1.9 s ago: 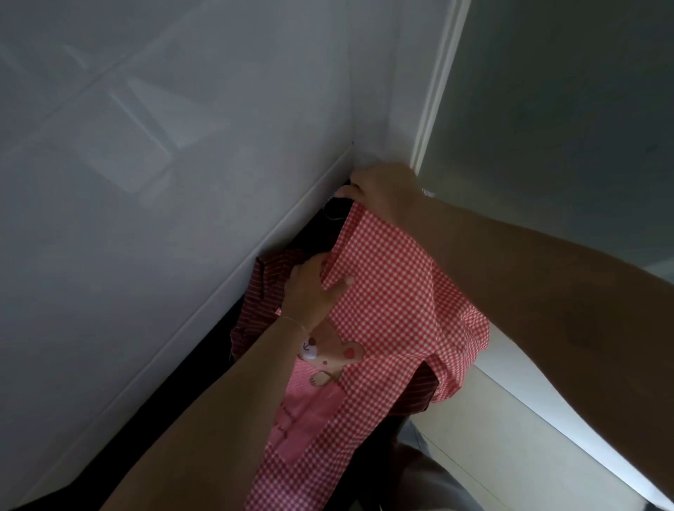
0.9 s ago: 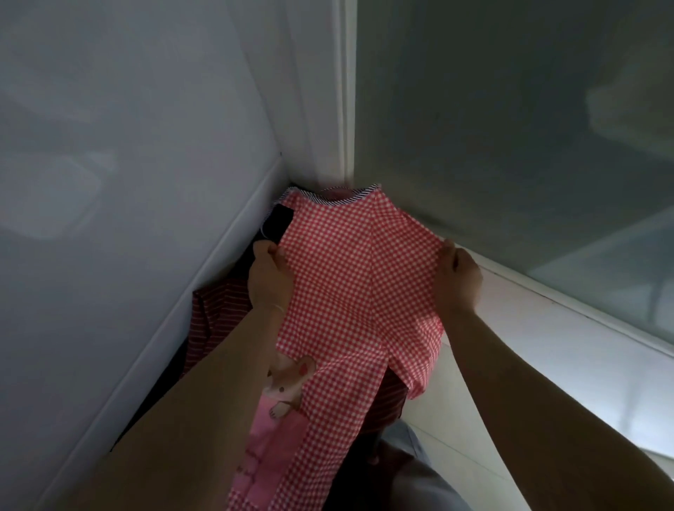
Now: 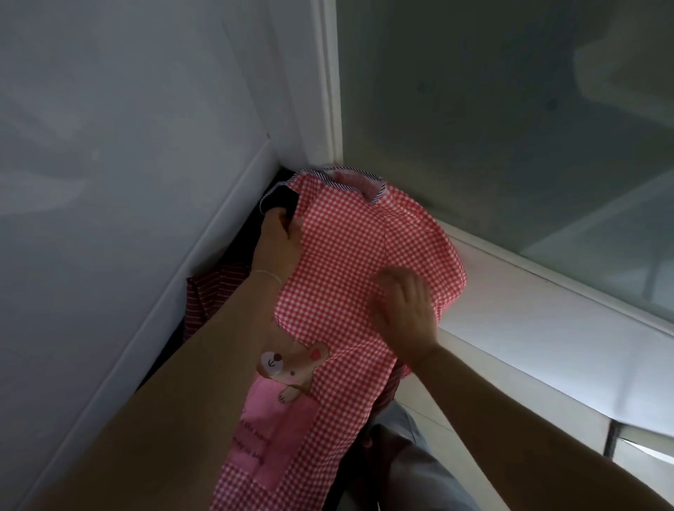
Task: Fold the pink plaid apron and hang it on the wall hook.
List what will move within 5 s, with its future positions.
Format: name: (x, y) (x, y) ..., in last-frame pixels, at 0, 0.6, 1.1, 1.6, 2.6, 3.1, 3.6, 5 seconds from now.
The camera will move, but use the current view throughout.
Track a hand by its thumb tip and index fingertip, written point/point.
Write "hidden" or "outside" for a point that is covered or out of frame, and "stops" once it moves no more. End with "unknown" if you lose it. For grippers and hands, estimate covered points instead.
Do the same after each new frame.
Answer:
pink plaid apron: (326, 332) (338, 329) (339, 324) (349, 320) (339, 317) (361, 280) (320, 370) (286, 412)
left hand: (299, 219)/(293, 214) (345, 230)/(338, 211) (340, 216)/(330, 210) (340, 224)/(340, 228) (335, 207)/(334, 222) (324, 195)/(327, 208) (303, 375)/(277, 339) (239, 376)/(249, 367)
right hand: (375, 295)/(380, 277) (356, 233)/(330, 210) (370, 200)/(364, 197) (362, 181)/(356, 162) (322, 177)/(319, 165) (308, 343)/(301, 301) (297, 300)/(294, 272) (345, 368)/(345, 369)

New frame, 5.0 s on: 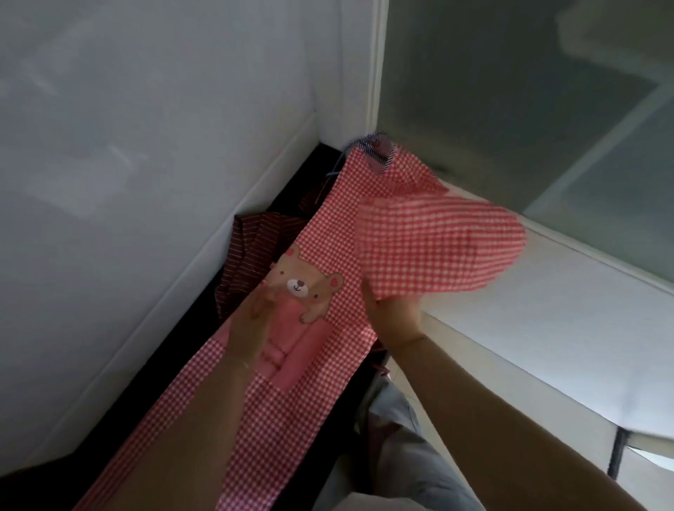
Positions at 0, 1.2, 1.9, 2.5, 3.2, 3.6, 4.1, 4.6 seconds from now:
pink plaid apron: (321, 316) (299, 333) (276, 354) (275, 358) (268, 360) (263, 359) (272, 353) (266, 349)
left hand: (281, 291)/(288, 290) (257, 327)/(263, 313) (225, 297)/(231, 293) (260, 390)/(245, 360) (315, 428)/(289, 377) (299, 410)/(290, 386) (252, 360)/(246, 356) (226, 345)/(223, 356)
right hand: (376, 270)/(374, 276) (343, 339)/(334, 348) (289, 340)/(289, 333) (308, 412)/(299, 378) (339, 381)/(305, 352) (328, 367)/(306, 351) (287, 328)/(292, 308) (261, 314)/(274, 295)

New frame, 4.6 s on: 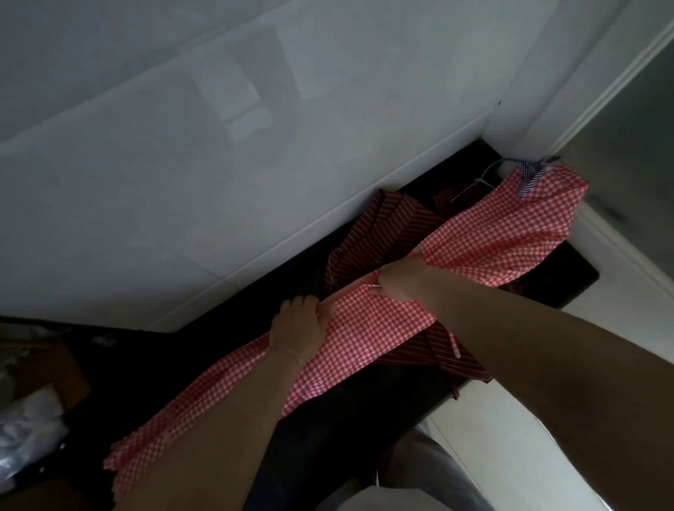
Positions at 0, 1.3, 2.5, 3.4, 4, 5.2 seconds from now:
pink plaid apron: (358, 321) (397, 296) (423, 287) (410, 288) (418, 290) (408, 284)
left hand: (330, 302)/(317, 310) (354, 284)/(350, 301) (344, 339)/(326, 328) (263, 381)/(249, 386) (327, 356)/(319, 320) (188, 436)/(177, 410)
right hand: (367, 288)/(379, 273) (455, 247)/(468, 258) (358, 306)/(380, 276) stops

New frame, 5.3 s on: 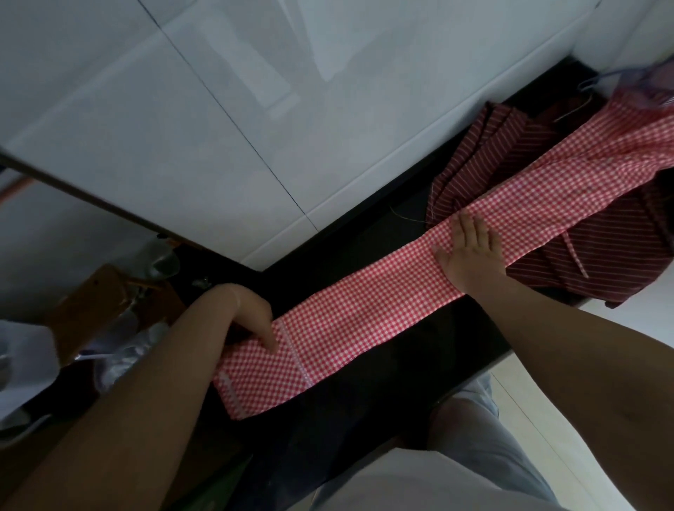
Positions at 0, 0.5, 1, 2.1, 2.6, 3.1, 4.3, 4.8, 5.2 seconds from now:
pink plaid apron: (495, 211) (525, 201) (538, 198) (525, 212) (529, 217) (545, 216) (564, 211) (558, 210) (559, 211)
left hand: (279, 351)/(270, 340) (387, 283)/(392, 277) (392, 274)/(374, 256) (405, 306)/(420, 283) (407, 282)/(438, 260) (401, 300)/(436, 284) (493, 308)/(512, 263) (488, 300)/(506, 275) (442, 298)/(472, 285)
right hand: (434, 245)/(458, 215) (435, 244)/(458, 215) (436, 244)/(459, 215) (408, 342)/(415, 299) (401, 324)/(406, 295) (471, 333)/(469, 321) (519, 275)/(526, 298) (485, 313)/(495, 299) (459, 343)/(466, 310)

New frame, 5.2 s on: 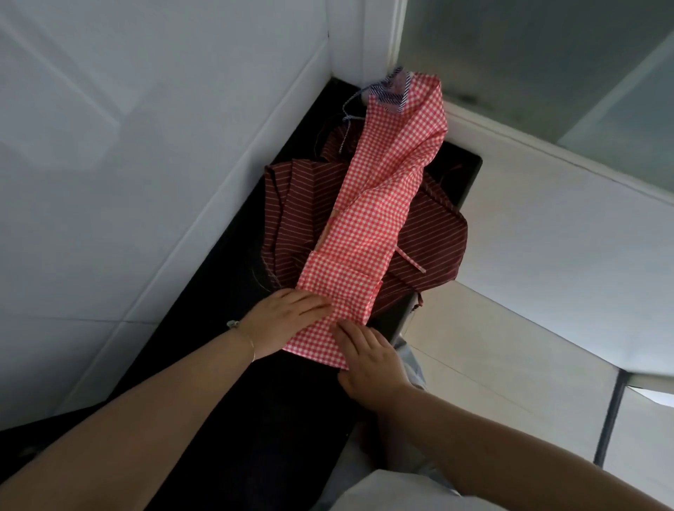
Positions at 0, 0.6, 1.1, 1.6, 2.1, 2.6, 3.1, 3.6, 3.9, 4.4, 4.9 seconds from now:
pink plaid apron: (369, 216) (377, 202) (380, 198) (380, 192) (383, 182) (387, 171) (387, 166) (365, 199) (358, 201) (350, 197) (356, 188)
left hand: (310, 334)/(331, 309) (326, 267)/(320, 266) (324, 261)/(315, 270) (331, 259)/(317, 268) (333, 250)/(314, 245) (363, 268)/(372, 226) (356, 237)/(374, 206) (356, 244)/(348, 225) (338, 217)/(334, 227) (323, 229)/(321, 241) (351, 185)/(354, 189)
right hand: (338, 371)/(336, 333) (358, 286)/(365, 292) (360, 295)/(363, 267) (358, 309)/(362, 289) (359, 278)/(370, 275) (374, 228)/(381, 228) (386, 267)/(379, 231) (380, 251)/(381, 233) (371, 227)/(386, 221) (367, 223)/(377, 203) (365, 230)/(356, 230)

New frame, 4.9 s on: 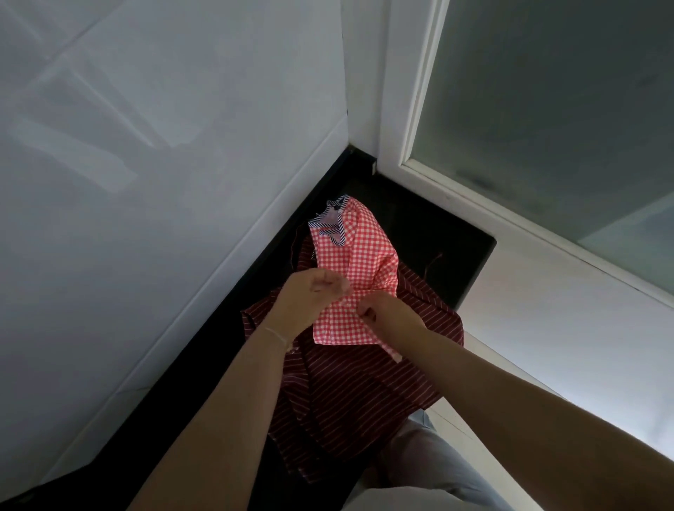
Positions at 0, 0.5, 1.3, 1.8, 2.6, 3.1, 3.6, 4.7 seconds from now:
pink plaid apron: (358, 274) (364, 266) (358, 270) (355, 261) (354, 254) (344, 248) (326, 269) (330, 325)
left hand: (350, 280)/(353, 282) (362, 285)/(357, 289) (356, 297)/(363, 286) (361, 299)/(356, 291) (358, 269)/(337, 263) (332, 268)/(344, 275) (323, 249)/(330, 245) (300, 329)/(288, 297)
right hand: (364, 312)/(357, 308) (359, 334)/(358, 307) (380, 349)/(372, 304) (372, 295)/(367, 286) (368, 295)/(363, 277) (355, 287)/(355, 263) (329, 268)/(323, 263) (335, 303)/(299, 295)

